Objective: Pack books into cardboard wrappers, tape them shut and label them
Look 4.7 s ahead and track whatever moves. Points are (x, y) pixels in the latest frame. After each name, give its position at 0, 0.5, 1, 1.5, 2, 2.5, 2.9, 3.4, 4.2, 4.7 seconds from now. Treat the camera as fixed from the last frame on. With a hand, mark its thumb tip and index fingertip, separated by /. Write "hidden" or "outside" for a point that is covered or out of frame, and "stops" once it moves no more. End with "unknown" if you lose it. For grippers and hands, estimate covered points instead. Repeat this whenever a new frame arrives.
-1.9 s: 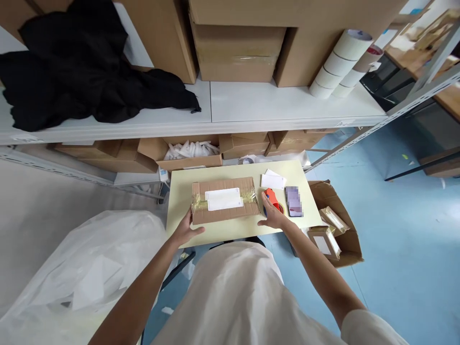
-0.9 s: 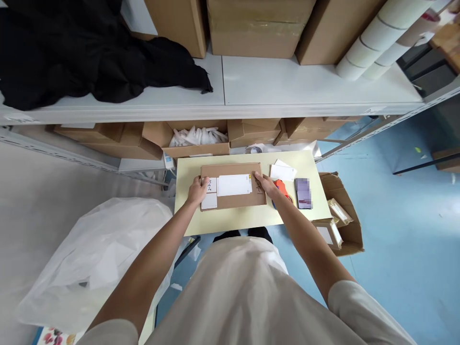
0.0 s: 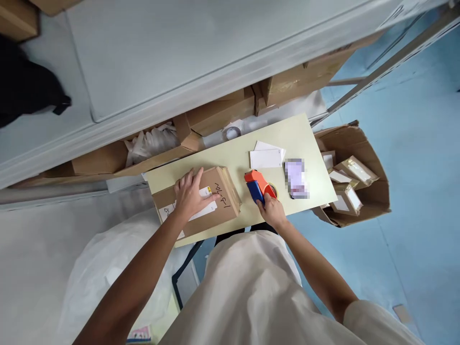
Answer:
cardboard parcel with white labels: (197, 202) (213, 202) (213, 202) (217, 196) (222, 202) (208, 202) (213, 196) (214, 200) (213, 193) (211, 196)
orange and blue tape dispenser: (259, 188) (263, 201) (267, 194) (258, 221) (253, 223) (248, 211) (245, 177) (248, 186) (251, 184) (260, 217)
left hand: (217, 194)/(202, 169) (257, 181)/(254, 178) (248, 171)/(243, 170) (226, 180)/(225, 178) (235, 185)/(240, 171) (213, 194)/(216, 177) (219, 180)/(224, 157) (226, 201)/(230, 162) (222, 181)/(220, 152) (218, 183)/(212, 153)
right hand: (258, 202)/(261, 202) (272, 213)/(270, 215) (277, 192)/(269, 205) (261, 215)/(256, 225) (256, 216)/(251, 223) (254, 201)/(246, 203) (257, 168)/(252, 168) (251, 198)/(252, 176) (260, 179)/(255, 171) (263, 231)/(265, 205)

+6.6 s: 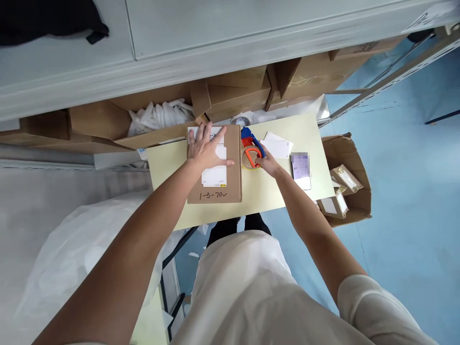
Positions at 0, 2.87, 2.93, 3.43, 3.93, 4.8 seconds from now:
cardboard parcel with white labels: (214, 165) (201, 188) (202, 186) (207, 185) (211, 183) (212, 181)
orange and blue tape dispenser: (252, 149) hidden (274, 176) (216, 163) outside outside
left hand: (231, 166)/(224, 126) (213, 210)/(217, 169) (217, 207)/(216, 164) (194, 197)/(183, 179) (199, 196)/(189, 179) (198, 210)/(190, 195)

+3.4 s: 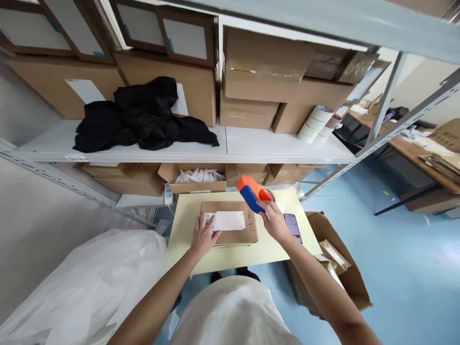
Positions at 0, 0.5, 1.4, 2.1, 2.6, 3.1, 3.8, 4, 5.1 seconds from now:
cardboard parcel with white labels: (229, 222) (232, 221) (231, 222) (237, 222) (236, 220) stops
orange and blue tape dispenser: (254, 195) (278, 137) stops
left hand: (217, 231)/(213, 215) (222, 230)/(217, 215) (216, 245)/(210, 233) (212, 222)/(210, 227) (213, 219)/(212, 226) (217, 214)/(211, 208) (261, 204)/(259, 201) (263, 203)/(261, 200) (278, 195)/(278, 195)
right hand: (258, 210)/(256, 201) (274, 142)/(271, 141) (253, 243)/(250, 221) (260, 214)/(259, 222) (256, 212)/(256, 222) (264, 211)/(262, 217) (274, 221)/(270, 215) (275, 222)/(270, 221) (278, 201)/(275, 202)

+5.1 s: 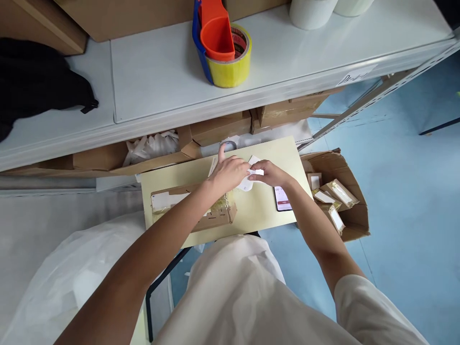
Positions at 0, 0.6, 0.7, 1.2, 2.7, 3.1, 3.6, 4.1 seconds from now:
white adhesive label: (243, 177) (241, 180) (241, 180) (230, 173) (125, 292) (106, 304) (105, 315) (86, 302)
left hand: (247, 171)/(249, 170) (248, 169)/(246, 177) (248, 170)/(245, 177) (241, 161)/(240, 164) (103, 320)/(127, 292) (93, 330)/(123, 302) (103, 316)/(121, 305) (95, 308)/(109, 307)
right hand: (249, 180)/(248, 178) (254, 179)/(254, 181) (254, 179)/(254, 181) (259, 179)/(257, 174) (148, 295)/(124, 301) (131, 317)/(109, 324) (116, 319)/(100, 323) (101, 309)/(100, 304)

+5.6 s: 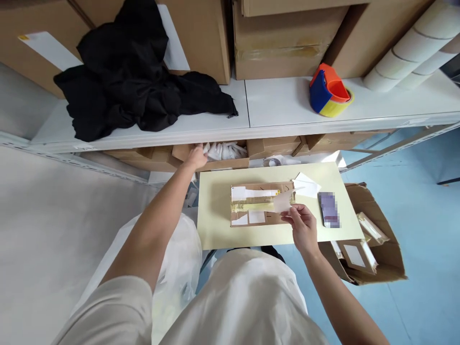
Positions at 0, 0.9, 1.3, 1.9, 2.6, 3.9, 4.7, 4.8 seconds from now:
cardboard parcel with white labels: (262, 203) (262, 203) (262, 203) (262, 203) (262, 203) (336, 234) outside outside
white adhesive label: (282, 201) (266, 216) (257, 204) (257, 200) (259, 197) outside stops
right hand: (292, 208)/(290, 211) (298, 212)/(297, 213) (281, 202)/(280, 202) (279, 198)/(283, 186) (268, 229)/(267, 208) (399, 271)/(382, 246) outside outside

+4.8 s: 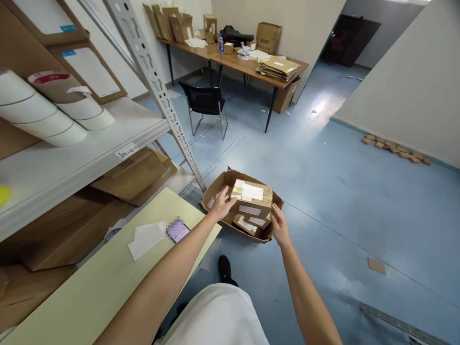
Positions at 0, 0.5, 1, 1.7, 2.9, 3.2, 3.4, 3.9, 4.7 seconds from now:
cardboard parcel with white labels: (251, 199) (201, 199) hidden hidden hidden hidden hidden hidden hidden
left hand: (234, 198)/(228, 187) (151, 308)/(153, 293) outside unknown
right hand: (271, 215)/(271, 205) (199, 245)/(199, 240) outside unknown

